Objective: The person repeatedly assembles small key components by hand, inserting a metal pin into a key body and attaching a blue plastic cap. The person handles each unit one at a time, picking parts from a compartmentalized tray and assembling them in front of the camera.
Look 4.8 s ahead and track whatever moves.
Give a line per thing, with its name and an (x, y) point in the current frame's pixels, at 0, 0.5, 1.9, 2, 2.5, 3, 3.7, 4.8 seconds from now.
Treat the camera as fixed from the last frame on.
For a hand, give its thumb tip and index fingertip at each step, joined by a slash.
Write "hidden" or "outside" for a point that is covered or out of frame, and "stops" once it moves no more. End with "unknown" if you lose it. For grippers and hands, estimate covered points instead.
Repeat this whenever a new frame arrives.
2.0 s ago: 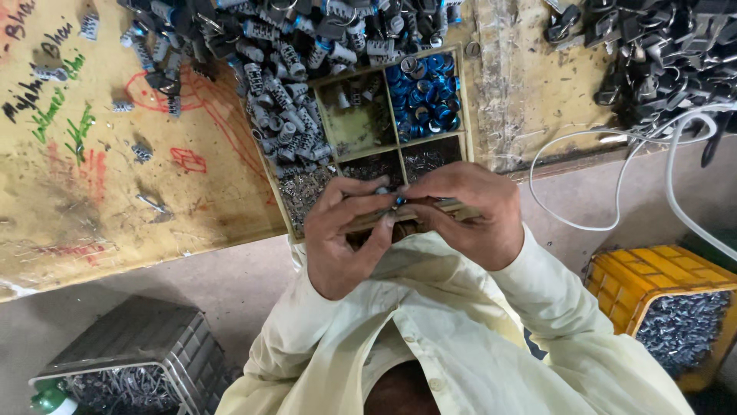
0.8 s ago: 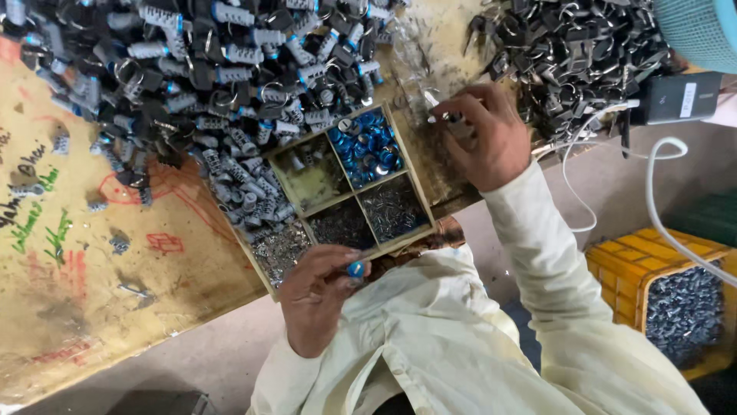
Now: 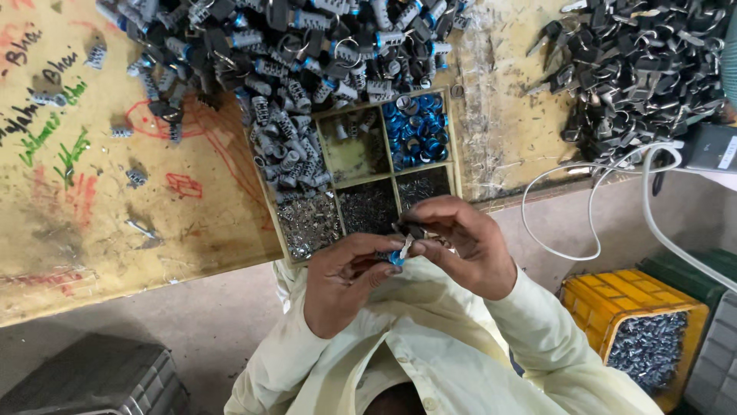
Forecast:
grey lock cylinder with blue cap: (395, 259) (376, 267) (470, 126) stops
black-headed keys on a ring: (411, 234) (413, 258) (480, 148) stops
grey slotted lock cylinder: hidden hidden (312, 251) (307, 256) (332, 256) (341, 244) (345, 241) (385, 256)
left hand: (388, 269)/(394, 247) (377, 278)/(378, 257) (325, 252)/(319, 238) (328, 258)/(322, 244) (328, 261)/(324, 252) (342, 246)/(341, 237) (342, 245)/(341, 233) (378, 262)/(381, 247)
right hand: (420, 249)/(418, 227) (416, 267)/(423, 252) (377, 229)/(373, 214) (381, 232)/(380, 217) (390, 240)/(389, 225) (419, 215)/(420, 209) (384, 239)/(383, 229) (405, 261)/(401, 254)

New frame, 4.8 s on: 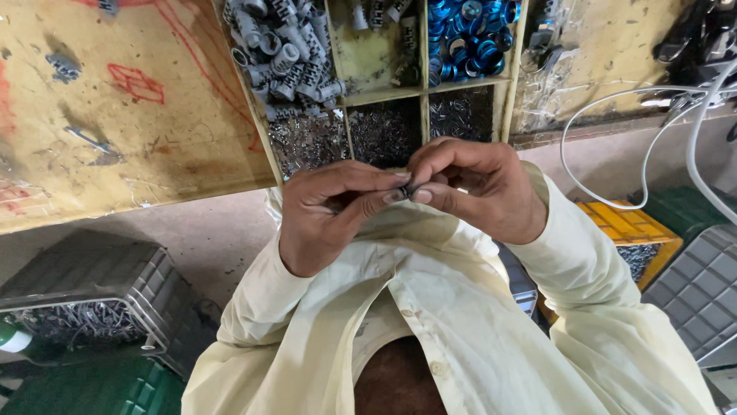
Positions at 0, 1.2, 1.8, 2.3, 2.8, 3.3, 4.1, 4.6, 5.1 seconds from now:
grey slotted lock cylinder: (401, 190) (397, 179) (452, 169) (449, 159) (428, 164) (350, 187) (379, 162) (415, 192) (388, 173)
left hand: (391, 197)/(396, 177) (390, 199)/(390, 184) (450, 181)/(453, 169) (435, 162)/(449, 158) (417, 169)/(430, 157) (349, 199)/(346, 179) (355, 210)/(352, 190) (394, 208)/(382, 191) (389, 180)/(375, 167)
right hand: (424, 197)/(420, 186) (454, 139)/(463, 132) (488, 154)/(501, 143) (463, 166)/(481, 158) (434, 176)/(451, 175) (386, 191)/(363, 187) (413, 164)/(406, 148) (422, 191)/(429, 166) (420, 176)/(407, 165)

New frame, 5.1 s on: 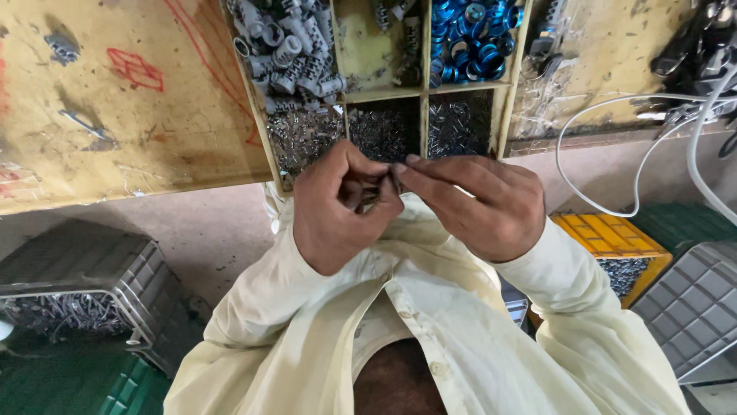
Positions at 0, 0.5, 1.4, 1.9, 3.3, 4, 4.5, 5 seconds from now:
grey lock cylinder with blue cap: (549, 23) (549, 23) (549, 23) (549, 23) hidden (436, 160) hidden hidden
black-headed keys on a ring: (547, 59) (547, 59) (547, 59) (547, 59) (425, 185) (421, 194) hidden hidden
grey slotted lock cylinder: (391, 178) (379, 183) (420, 181) (435, 195) (348, 210) (370, 216) hidden hidden
shiny blue cap: hidden hidden (423, 184) (447, 188) hidden hidden hidden hidden
left hand: (391, 184)/(378, 171) (379, 206)/(382, 175) (410, 195)/(416, 161) (437, 202)/(445, 184) (353, 206)/(360, 188) (372, 214)/(382, 211) (378, 203)/(368, 185) (317, 174)/(304, 152)
right hand: (423, 182)/(411, 170) (432, 161)/(419, 156) (440, 189)/(441, 176) (471, 201)/(482, 178) (469, 228)/(468, 211) (486, 198)/(454, 193) (431, 200)/(426, 176) (391, 139)/(384, 114)

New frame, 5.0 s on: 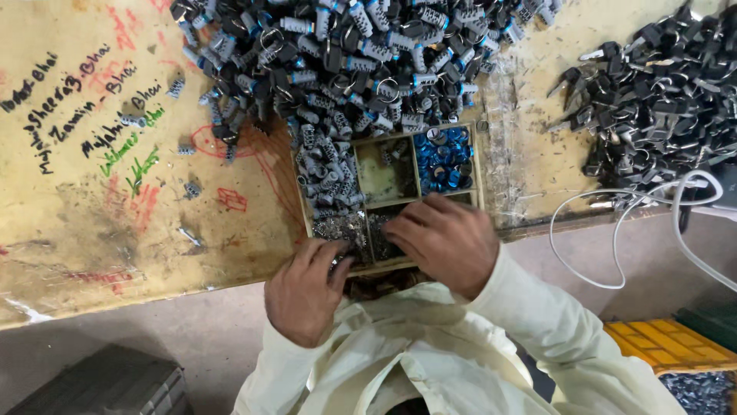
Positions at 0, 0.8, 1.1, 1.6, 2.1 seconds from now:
grey slotted lock cylinder: (339, 259) (349, 304) (364, 262) (364, 266) (406, 268)
left hand: (350, 262)/(342, 249) (350, 300)/(357, 296) (365, 271)/(364, 254) (363, 270)/(359, 257) (398, 273)/(405, 261)
right hand: (397, 238)/(391, 222) (397, 264)/(398, 247) (398, 264)/(399, 250) (400, 261)/(397, 249) (422, 281)/(421, 270)

